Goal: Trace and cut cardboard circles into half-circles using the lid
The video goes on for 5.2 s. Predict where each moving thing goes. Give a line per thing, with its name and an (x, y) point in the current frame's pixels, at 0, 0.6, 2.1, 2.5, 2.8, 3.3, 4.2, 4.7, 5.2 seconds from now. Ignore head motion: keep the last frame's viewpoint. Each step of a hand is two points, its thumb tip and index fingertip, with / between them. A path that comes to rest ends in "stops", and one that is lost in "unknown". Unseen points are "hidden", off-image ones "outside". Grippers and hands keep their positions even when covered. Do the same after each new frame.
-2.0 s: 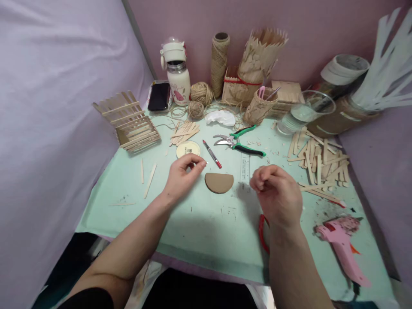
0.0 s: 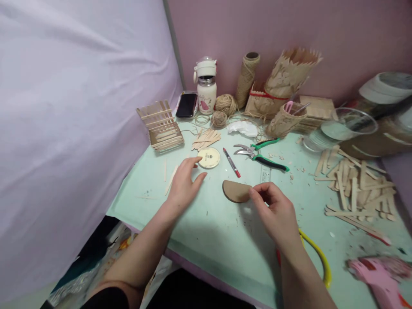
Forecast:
short wooden craft stick: (165, 171) (165, 170) (227, 178) (228, 177) (229, 178) (227, 180) (225, 178) (226, 178) (229, 186)
left hand: (203, 172)/(202, 159) (161, 174)/(164, 176) (229, 176)/(228, 160) (232, 177)/(228, 161) (233, 180)/(230, 164) (230, 183)/(229, 166) (230, 181)/(228, 165) (229, 182)/(228, 166) (231, 189)/(234, 173)
right hand: (251, 189)/(253, 194) (243, 195)/(244, 200) (232, 200)/(237, 176) (238, 199)/(239, 174) (236, 204)/(237, 181) (239, 202)/(238, 183) (240, 203)/(235, 184) (237, 204)/(235, 182) (235, 205)/(233, 183)

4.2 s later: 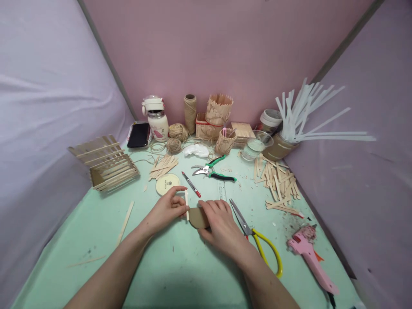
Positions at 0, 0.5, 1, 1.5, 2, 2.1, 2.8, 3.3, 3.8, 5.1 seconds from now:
brown cardboard half-circle: (199, 218) (200, 218) (200, 220) (199, 221) (198, 221) (198, 221) (197, 222) (197, 221) (208, 221) (197, 221)
short wooden craft stick: (187, 205) (188, 204) (193, 211) (193, 211) (174, 215) (151, 210) (126, 204) stops
long wooden craft stick: (126, 222) (126, 222) (126, 222) (126, 222) (126, 222) (126, 222) (129, 219) (182, 205) (203, 214) (201, 234)
left hand: (191, 207)/(188, 190) (191, 208)/(188, 191) (194, 214)/(195, 197) (194, 214)/(194, 197) (173, 210)/(175, 194) (150, 204)/(150, 189) (121, 228)/(125, 228) (191, 202)/(185, 199) (210, 216)/(208, 210) (200, 223)/(202, 212)
right hand: (205, 226)/(198, 207) (202, 228)/(197, 206) (201, 230)/(195, 208) (201, 228)/(195, 208) (201, 228)/(195, 209) (200, 228)/(195, 209) (199, 230)/(195, 211) (200, 232)/(196, 213) (200, 236)/(206, 188) (204, 257)/(202, 210)

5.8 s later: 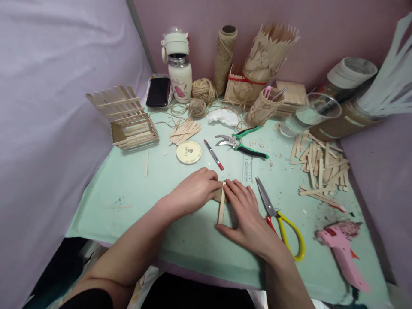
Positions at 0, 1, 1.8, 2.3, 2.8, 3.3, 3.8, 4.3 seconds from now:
left hand: (219, 191)/(221, 193) (217, 198)/(223, 187) (220, 196)/(222, 186) (220, 196)/(222, 189) (219, 198)/(223, 185) (220, 195)/(223, 189) (221, 197)/(224, 183) (221, 198)/(223, 189)

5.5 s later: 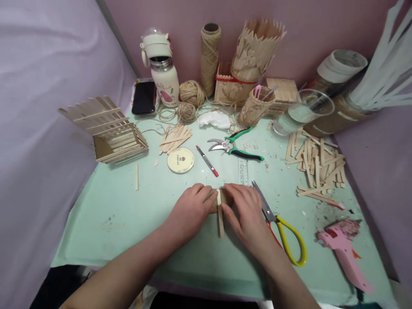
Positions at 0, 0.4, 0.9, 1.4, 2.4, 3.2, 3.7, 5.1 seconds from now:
left hand: (216, 206)/(217, 193) (212, 206)/(215, 201) (212, 206)/(215, 203) (215, 204)/(217, 195) (217, 207)/(217, 195) (218, 210)/(221, 190) (220, 210)/(221, 193) (215, 209)/(220, 190)
right hand: (224, 203)/(222, 187) (220, 190)/(216, 189) (220, 191)/(215, 191) (230, 197)/(221, 185) (224, 221)/(214, 208) (214, 235)/(213, 208) stops

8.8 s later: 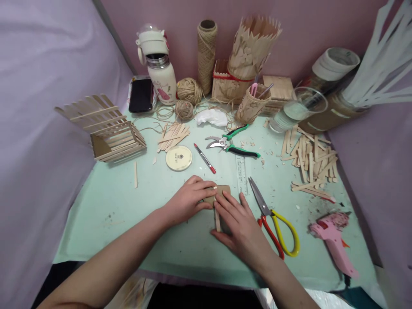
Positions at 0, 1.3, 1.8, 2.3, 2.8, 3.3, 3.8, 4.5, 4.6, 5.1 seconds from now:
brown cardboard half-circle: (217, 194) (216, 198) (217, 197) (219, 196) (219, 195) (220, 195) (219, 195) (219, 198) (219, 198) (219, 206)
long wooden craft stick: (217, 213) (217, 217) (218, 210) (223, 209) (225, 209) (225, 208) (224, 209) (225, 209) (225, 210) (225, 230)
left hand: (215, 206)/(219, 194) (215, 209)/(220, 195) (216, 209)/(220, 196) (218, 208)/(219, 195) (218, 207)/(217, 194) (216, 207)/(218, 194) (216, 208)/(217, 194) (217, 212)/(218, 193) (216, 211)/(217, 193) (223, 236)/(228, 221)
right hand: (215, 226)/(210, 202) (221, 211)/(224, 192) (217, 210)/(222, 214) (224, 212)/(225, 213) (226, 211)/(226, 214) (226, 210)/(226, 214) (226, 210)/(226, 215) (229, 212)/(228, 217) (229, 212)/(228, 218) (237, 232)/(236, 237)

